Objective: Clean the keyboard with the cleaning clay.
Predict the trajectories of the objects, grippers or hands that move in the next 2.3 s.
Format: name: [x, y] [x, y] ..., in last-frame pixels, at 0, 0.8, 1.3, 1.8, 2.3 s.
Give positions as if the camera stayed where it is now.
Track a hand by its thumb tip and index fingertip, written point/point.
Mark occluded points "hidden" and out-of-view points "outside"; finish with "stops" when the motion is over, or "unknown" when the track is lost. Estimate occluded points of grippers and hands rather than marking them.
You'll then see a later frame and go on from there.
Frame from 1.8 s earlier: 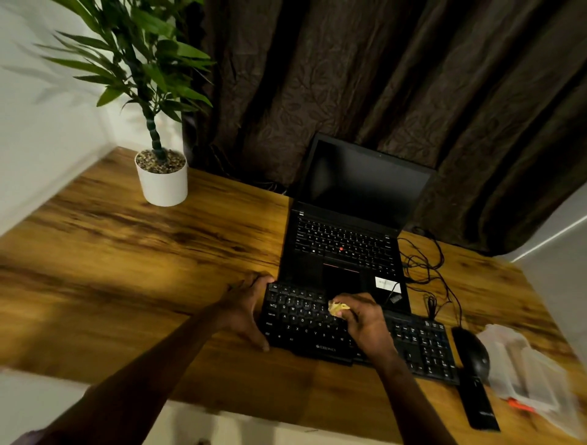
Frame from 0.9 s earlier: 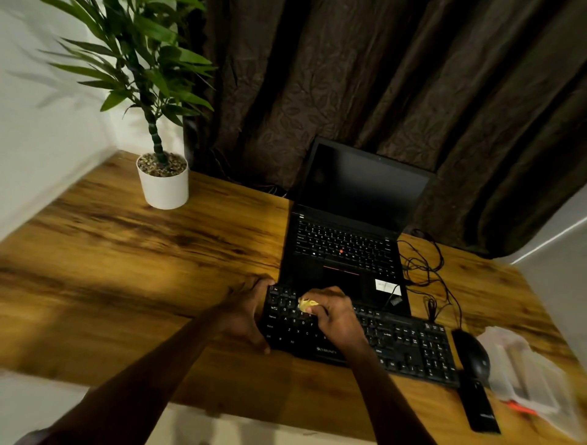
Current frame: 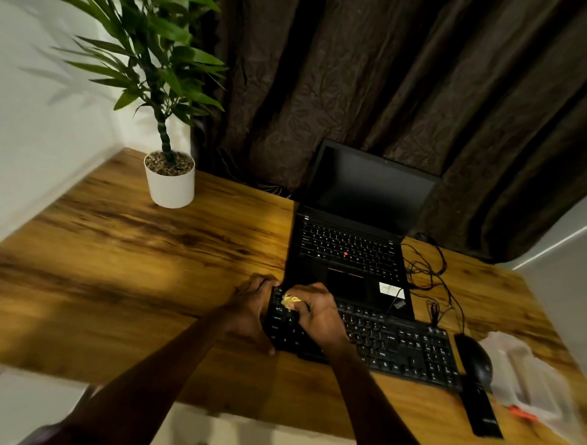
yellow cleaning clay: [291, 302] [274, 305] [289, 309] [307, 307] [319, 309]
right hand: [295, 302]/[285, 294] [282, 304]/[270, 303] [295, 305]/[282, 306] [308, 311]/[298, 300] [318, 314]/[311, 302]

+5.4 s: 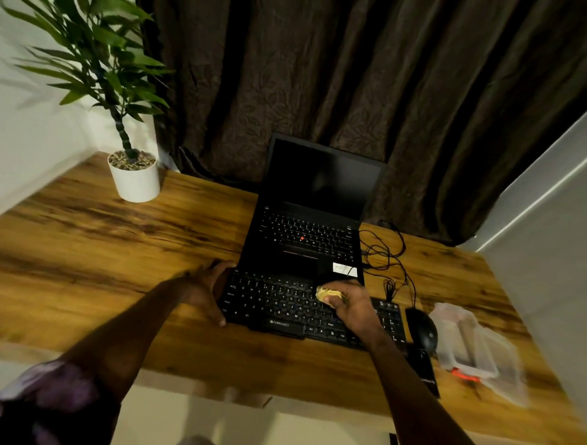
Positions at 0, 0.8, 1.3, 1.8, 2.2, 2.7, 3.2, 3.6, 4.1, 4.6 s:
yellow cleaning clay: [328, 295] [337, 307] [328, 311] [330, 313] [315, 312] [305, 310] [293, 306] [283, 303] [268, 300] [253, 297]
right hand: [329, 298]/[322, 287] [338, 313]/[329, 301] [332, 316]/[323, 304] [334, 320]/[325, 306] [322, 316]/[311, 303] [310, 313]/[301, 301] [298, 309]/[289, 297] [288, 305]/[280, 293] [272, 302]/[263, 291] [259, 297]/[250, 287]

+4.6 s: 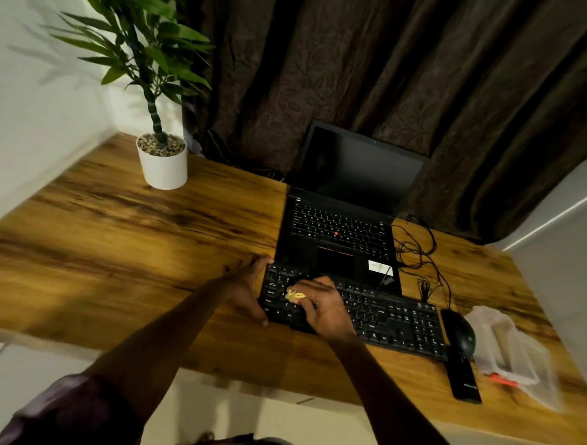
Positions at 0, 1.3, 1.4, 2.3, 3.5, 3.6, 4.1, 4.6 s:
yellow cleaning clay: [294, 296] [295, 307] [302, 306] [318, 314] [344, 318] [348, 320] [359, 321] [371, 323]
right hand: [300, 297]/[291, 286] [300, 307]/[290, 297] [307, 306]/[297, 296] [325, 313]/[312, 304] [352, 322]/[341, 308] [355, 325]/[344, 311] [369, 328]/[359, 313] [383, 332]/[371, 316]

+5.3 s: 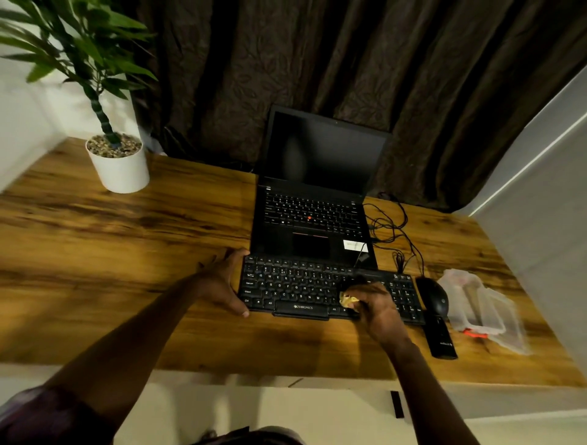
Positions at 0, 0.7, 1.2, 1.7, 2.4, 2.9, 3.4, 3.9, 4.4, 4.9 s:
yellow cleaning clay: [349, 301] [273, 301] [250, 303] [250, 304] [303, 308] [336, 315] [370, 317] [390, 318] [398, 317] [394, 311]
left hand: [246, 316]/[248, 249] [247, 318]/[249, 249] [246, 319]/[246, 250] [245, 319]/[244, 253] [246, 314]/[248, 246] [250, 318]/[244, 251] [248, 317]/[239, 259] [275, 315]/[244, 270] [270, 310]/[240, 277] [270, 311]/[241, 277]
right hand: [358, 306]/[346, 296] [279, 302]/[268, 292] [253, 302]/[248, 296] [255, 303]/[244, 296] [310, 302]/[298, 291] [339, 310]/[328, 297] [374, 311]/[361, 295] [395, 316]/[383, 304] [402, 317]/[392, 305] [400, 309]/[388, 299]

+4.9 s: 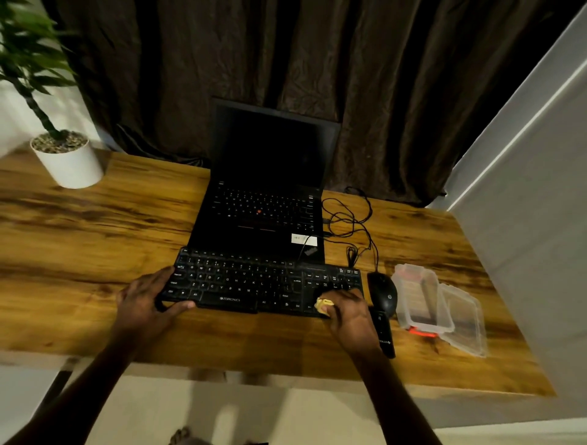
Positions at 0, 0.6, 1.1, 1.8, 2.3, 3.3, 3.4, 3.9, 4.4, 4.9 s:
yellow cleaning clay: [324, 305] [316, 303] [308, 287] [317, 284] [316, 277] [338, 265] [336, 268] [346, 267] [349, 267] [339, 275]
left hand: [189, 302]/[171, 269] [190, 302]/[170, 269] [190, 302]/[172, 272] [194, 304]/[187, 274] [193, 302]/[187, 275] [196, 303]/[198, 281] stops
right hand: [328, 302]/[319, 293] [319, 302]/[311, 296] [313, 286]/[304, 279] [321, 282]/[312, 274] [320, 277]/[310, 270] [342, 268]/[334, 261] [340, 272]/[333, 265] [351, 271]/[339, 262] [355, 274]/[344, 264] [345, 279]/[333, 270]

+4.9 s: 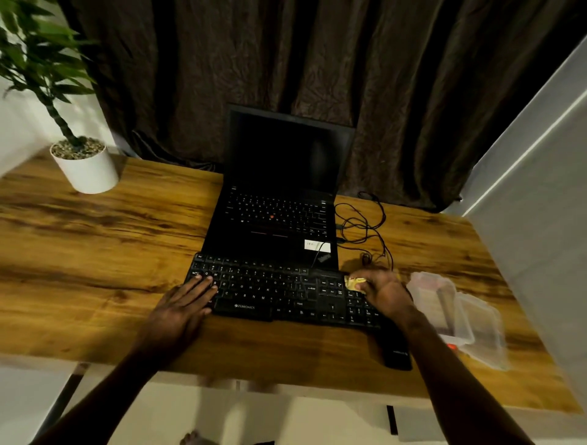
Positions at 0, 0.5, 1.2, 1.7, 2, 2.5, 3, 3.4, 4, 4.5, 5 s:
yellow cleaning clay: [355, 284] [365, 286] [370, 288] [364, 285] [357, 285] [343, 290] [356, 295] [349, 294] [356, 302] [364, 303] [365, 306]
left hand: [205, 308]/[213, 287] [206, 309]/[213, 287] [210, 314]/[214, 287] [215, 318]/[198, 291] [213, 318]/[194, 290] stops
right hand: [361, 288]/[348, 278] [375, 289]/[361, 281] [377, 300]/[366, 282] [374, 292]/[362, 280] [367, 291]/[352, 278] [356, 294]/[339, 285] [368, 304]/[352, 290] [361, 299]/[345, 288] [372, 311]/[352, 298] [377, 315]/[360, 298] [378, 320]/[361, 302]

